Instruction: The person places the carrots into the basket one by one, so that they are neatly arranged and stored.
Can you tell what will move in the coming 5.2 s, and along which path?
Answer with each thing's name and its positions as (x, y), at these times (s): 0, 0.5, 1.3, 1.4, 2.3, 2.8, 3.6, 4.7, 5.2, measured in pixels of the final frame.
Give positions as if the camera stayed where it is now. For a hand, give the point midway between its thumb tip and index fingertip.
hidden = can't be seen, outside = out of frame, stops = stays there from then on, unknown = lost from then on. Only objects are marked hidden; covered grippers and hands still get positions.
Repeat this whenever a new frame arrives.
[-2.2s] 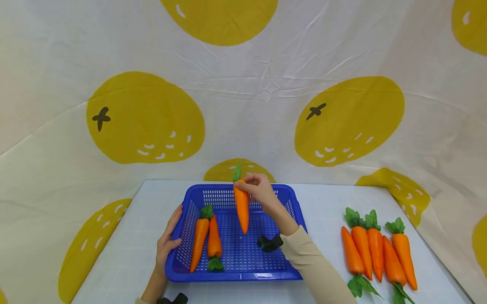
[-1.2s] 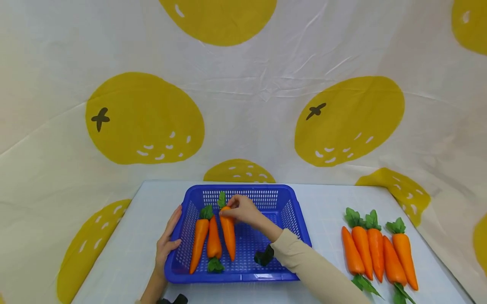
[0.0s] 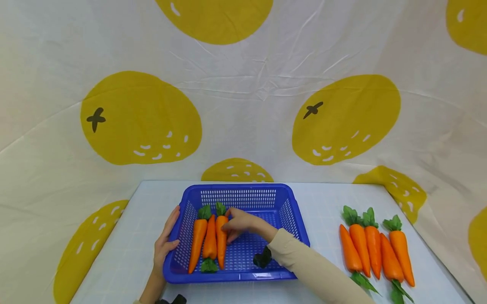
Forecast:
orange toy carrot with green leaves: (350, 250) (350, 250) (350, 250) (350, 250) (350, 250) (350, 250) (346, 250) (343, 241) (339, 232)
right hand: (221, 227) (223, 225) (240, 194) (246, 194) (335, 203) (352, 211) (342, 237) (341, 227) (340, 216)

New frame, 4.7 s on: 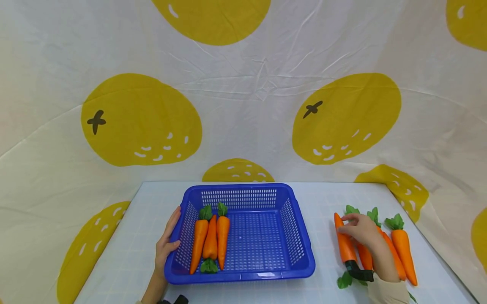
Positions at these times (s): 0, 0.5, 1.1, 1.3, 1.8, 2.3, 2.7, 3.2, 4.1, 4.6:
orange toy carrot with green leaves: (345, 241) (340, 231) (340, 225) (339, 223) (326, 218) (309, 211) (289, 205) (256, 203) (241, 217) (241, 228)
left hand: (176, 229) (176, 228) (176, 229) (176, 228) (176, 228) (176, 228) (176, 228) (177, 229) (179, 229) (185, 233)
right hand: (342, 227) (341, 215) (346, 206) (346, 204) (331, 199) (311, 190) (290, 185) (256, 185) (238, 202) (235, 213)

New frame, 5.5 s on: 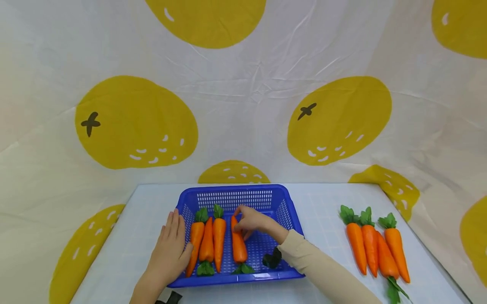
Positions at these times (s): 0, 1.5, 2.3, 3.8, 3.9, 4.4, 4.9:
left hand: (185, 231) (192, 244) (193, 251) stops
right hand: (233, 227) (229, 229) (246, 213) (361, 202) (361, 206) (357, 224) (350, 228)

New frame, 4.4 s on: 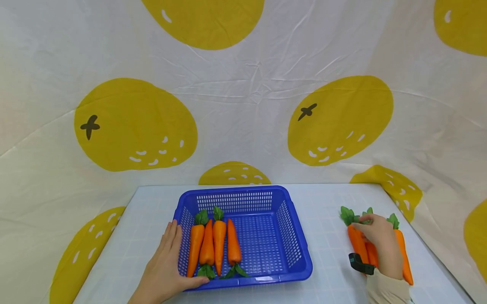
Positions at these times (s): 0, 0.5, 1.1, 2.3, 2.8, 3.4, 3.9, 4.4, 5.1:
orange toy carrot with green leaves: (358, 244) (354, 243) (352, 244) (343, 222) (340, 215) (327, 211) (306, 202) (274, 193) (245, 206)
right hand: (359, 225) (352, 230) (346, 232) (349, 208) (344, 198) (334, 194) (310, 182) (273, 173) (240, 192)

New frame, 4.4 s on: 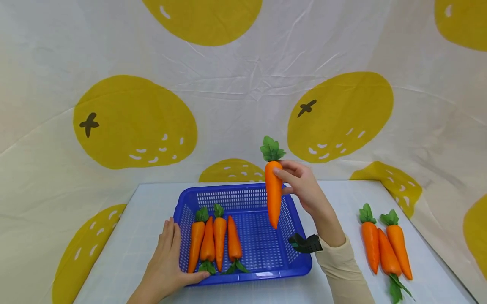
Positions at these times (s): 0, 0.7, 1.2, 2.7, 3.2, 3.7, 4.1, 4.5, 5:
orange toy carrot with green leaves: (274, 190) (245, 203) (241, 218) (244, 234) stops
right hand: (273, 170) (240, 189) (235, 204) (240, 222) (237, 224) (238, 220) (237, 212) (251, 195) (296, 191)

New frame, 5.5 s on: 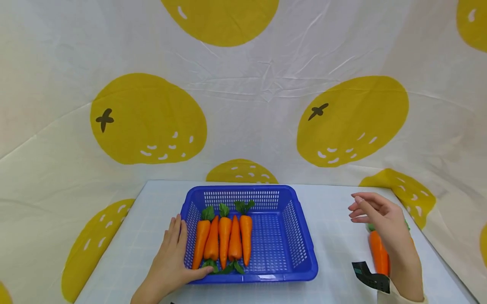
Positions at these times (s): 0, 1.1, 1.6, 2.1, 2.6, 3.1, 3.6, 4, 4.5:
orange toy carrot with green leaves: (379, 252) (379, 250) (376, 249) (373, 249) (372, 248) (366, 242) (361, 235) (358, 227) (349, 220)
right hand: (355, 199) (383, 232) (378, 240) (372, 238) (373, 238) (368, 232) (366, 220) (364, 211) (357, 203)

